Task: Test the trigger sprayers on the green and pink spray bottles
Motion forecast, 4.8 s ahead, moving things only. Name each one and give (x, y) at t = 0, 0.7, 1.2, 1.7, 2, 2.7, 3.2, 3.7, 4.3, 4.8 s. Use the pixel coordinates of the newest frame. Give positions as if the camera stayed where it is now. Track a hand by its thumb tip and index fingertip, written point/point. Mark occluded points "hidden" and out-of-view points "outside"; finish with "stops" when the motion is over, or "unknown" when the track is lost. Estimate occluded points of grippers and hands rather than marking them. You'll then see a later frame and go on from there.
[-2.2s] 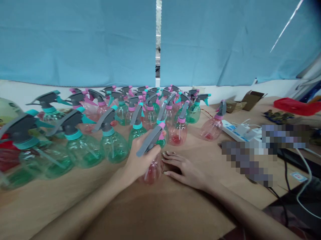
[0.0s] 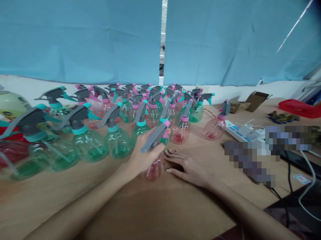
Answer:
left hand: (161, 144)/(165, 141) (161, 145)/(168, 138) (167, 144)/(167, 137) (170, 150)/(169, 126) (166, 150)/(169, 129) (164, 144)/(168, 140) (165, 145)/(168, 129) (164, 145)/(169, 130) (162, 147)/(168, 132) (162, 145)/(168, 137)

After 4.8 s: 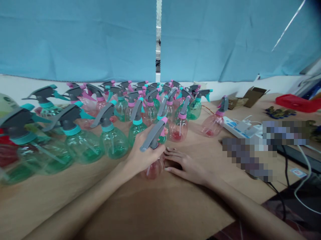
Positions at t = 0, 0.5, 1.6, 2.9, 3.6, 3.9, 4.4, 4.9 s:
pink spray bottle with grey trigger head: (153, 157) (153, 157) (227, 156) (203, 117) (182, 123) stops
pink spray bottle with grey trigger head: (216, 121) (216, 121) (216, 121) (216, 121) (216, 121) (215, 118) (221, 140) (169, 159)
left hand: (159, 144)/(165, 135) (159, 143)/(162, 140) (230, 143)/(217, 118) (191, 149)/(195, 143) (192, 148)/(196, 143) (193, 148)/(196, 145) (208, 150)/(205, 139) (186, 146)/(181, 124)
right hand: (167, 171)/(161, 157) (167, 172)/(162, 156) (197, 170)/(205, 142) (193, 127)/(201, 114) (220, 114)/(226, 109) (217, 110)/(217, 109) (225, 134)/(225, 130) (167, 157)/(171, 152)

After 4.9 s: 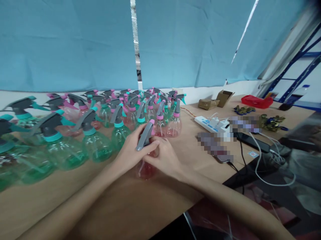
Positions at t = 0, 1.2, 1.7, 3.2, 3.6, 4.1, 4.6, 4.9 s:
pink spray bottle with grey trigger head: (146, 155) (141, 160) stops
left hand: (157, 141)/(153, 124) (145, 145)/(146, 144) (145, 145)/(146, 145) (145, 145)/(144, 147) (146, 145)/(150, 145) (146, 144)/(144, 148) stops
right hand: (144, 153)/(148, 149) (161, 160)/(160, 146) stops

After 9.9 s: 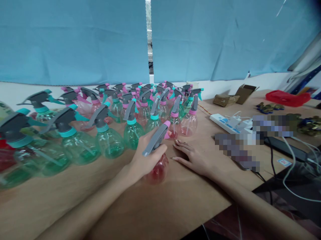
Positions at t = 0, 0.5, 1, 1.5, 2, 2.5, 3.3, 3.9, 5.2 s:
pink spray bottle with grey trigger head: (156, 162) (156, 162) (155, 162) (160, 157) (197, 149) (217, 135) (204, 115) (205, 118) (205, 118)
green spray bottle with grey trigger head: (10, 171) (10, 171) (10, 171) (10, 171) hidden hidden hidden hidden outside
left hand: (163, 145)/(163, 147) (163, 144)/(166, 143) (163, 143)/(161, 147) (166, 138)/(167, 139) (204, 135)/(206, 130) (208, 142)/(200, 125) (181, 152)/(184, 148) (174, 156)/(178, 151) outside
right hand: (175, 160)/(173, 145) (175, 160)/(173, 145) (175, 160)/(173, 146) (175, 179)/(171, 150) (189, 169)/(192, 149) (216, 145)/(215, 128) (201, 121)/(203, 110) (206, 132)/(211, 118) (70, 210)/(72, 198)

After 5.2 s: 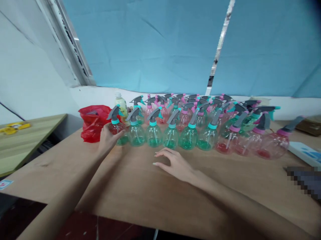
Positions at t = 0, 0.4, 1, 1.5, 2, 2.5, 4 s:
green spray bottle with grey trigger head: (118, 129) (138, 140) (178, 161) (265, 168) (275, 162) (277, 164) (281, 165)
right hand: (156, 164)/(155, 158) (151, 164)/(151, 158) (180, 171)/(184, 139) (230, 150)/(232, 136) (254, 151)/(249, 141) (264, 154)/(266, 151) (270, 151)/(269, 149)

